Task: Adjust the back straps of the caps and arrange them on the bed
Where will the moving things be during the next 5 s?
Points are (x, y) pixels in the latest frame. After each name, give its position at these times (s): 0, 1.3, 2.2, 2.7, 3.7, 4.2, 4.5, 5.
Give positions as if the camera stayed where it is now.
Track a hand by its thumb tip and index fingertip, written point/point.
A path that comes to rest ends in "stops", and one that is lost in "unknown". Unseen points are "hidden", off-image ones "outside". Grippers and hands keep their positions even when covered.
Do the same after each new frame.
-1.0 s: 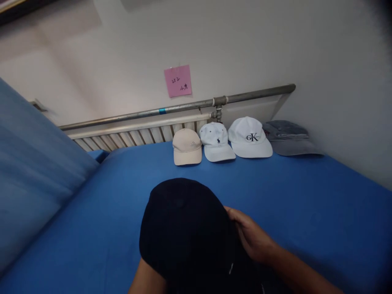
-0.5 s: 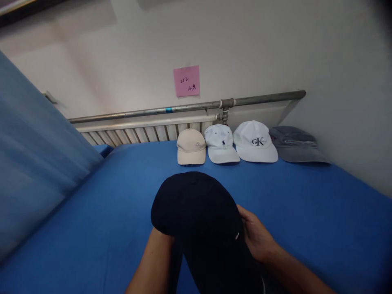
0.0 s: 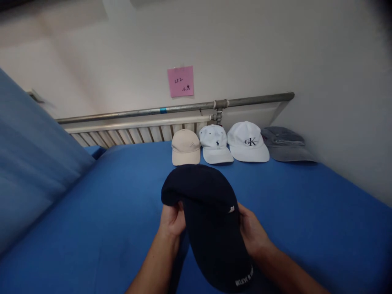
dark navy cap: (209, 220) (253, 228) (258, 202) (259, 199) (145, 144) (156, 141) (156, 144) (155, 146)
left hand: (184, 189)/(189, 187) (188, 190)/(195, 183) (213, 204)/(214, 203) (219, 212)/(217, 203) (141, 165)/(136, 163) (150, 156)/(147, 153) (147, 158)/(146, 156) (146, 160)/(145, 158)
right hand: (224, 203)/(222, 206) (245, 185)/(237, 187) (271, 178)/(266, 174) (272, 178)/(269, 178) (204, 199)/(203, 203) unknown

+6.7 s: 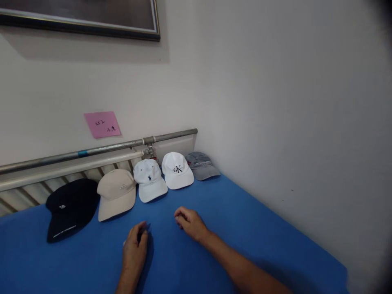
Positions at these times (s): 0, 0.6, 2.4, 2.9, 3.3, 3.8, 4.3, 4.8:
gray cap: (202, 166) (202, 166) (202, 166) (201, 167) (195, 171) (183, 180) (129, 275) (146, 261)
left hand: (145, 230)/(145, 223) (122, 234)/(88, 217) (138, 244)/(131, 232) unknown
right hand: (176, 217)/(174, 218) (187, 211)/(192, 183) (212, 177)/(212, 178) (214, 168)/(211, 169) unknown

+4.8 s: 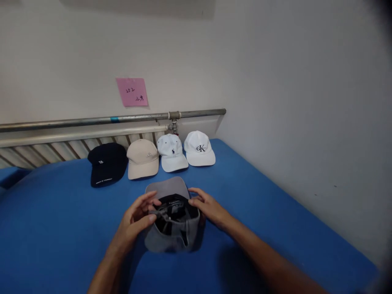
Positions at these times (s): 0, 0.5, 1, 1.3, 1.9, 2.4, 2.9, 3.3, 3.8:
gray cap: (173, 216) (170, 210) (165, 207) (167, 209) (167, 207) stops
left hand: (155, 213)/(156, 194) (160, 220)/(164, 213) (167, 249)/(174, 246) (161, 244)/(173, 245) (167, 241)/(173, 236) (176, 237)/(175, 238) (175, 234)/(176, 238) stops
right hand: (189, 202)/(186, 190) (184, 186)/(184, 180) (184, 241)/(177, 244) (184, 229)/(181, 233) (179, 240)/(175, 239) (180, 233)/(181, 238) (180, 233)/(183, 238) (180, 234)/(185, 240) (180, 235)/(182, 236)

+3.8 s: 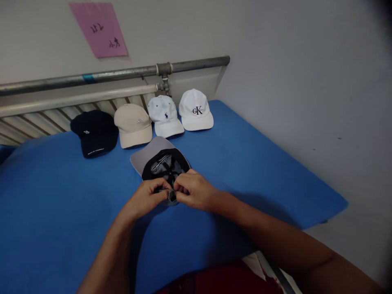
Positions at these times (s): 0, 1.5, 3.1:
gray cap: (162, 167) (161, 168) (162, 178)
left hand: (172, 192)/(171, 195) (170, 192)/(169, 195) (135, 175)/(144, 161)
right hand: (176, 193)/(178, 194) (178, 196)/(178, 195) (188, 173)/(186, 174)

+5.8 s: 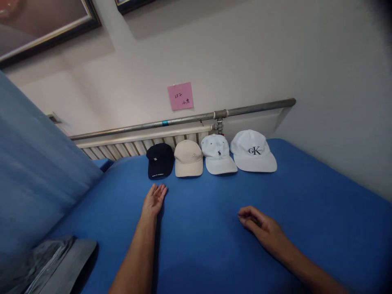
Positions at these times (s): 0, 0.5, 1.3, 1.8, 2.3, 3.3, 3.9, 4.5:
dark navy cap: (160, 160) (160, 160) (246, 241) (236, 226) (235, 224) (242, 217) (244, 220) (244, 221)
left hand: (156, 185)/(158, 184) (152, 173)/(153, 171) (192, 200)/(189, 188) (220, 238)/(226, 213) (205, 232)/(206, 225) (225, 237)/(231, 232) (227, 243)/(229, 220) (228, 248)/(233, 227)
right hand: (240, 216)/(238, 218) (237, 215)/(235, 219) (252, 226)/(243, 222) (242, 218)/(238, 216) (257, 202)/(247, 195) (242, 237)/(235, 234) (234, 239)/(226, 236) (233, 238)/(230, 242)

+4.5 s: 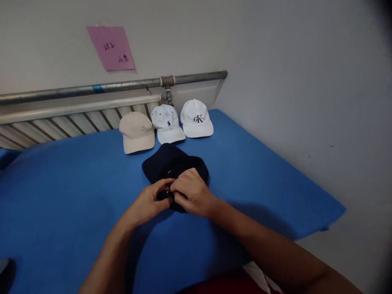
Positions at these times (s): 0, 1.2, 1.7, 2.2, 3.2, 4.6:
dark navy cap: (175, 171) (169, 181) hidden outside outside outside
beige cap: (137, 132) (137, 132) (137, 132) (137, 132) (136, 130) (166, 178)
left hand: (172, 199)/(177, 182) (147, 178)/(156, 168) (81, 208)/(83, 201) outside (127, 146)/(129, 146) (140, 195)/(145, 186)
right hand: (176, 190)/(174, 194) (198, 168)/(195, 167) unknown

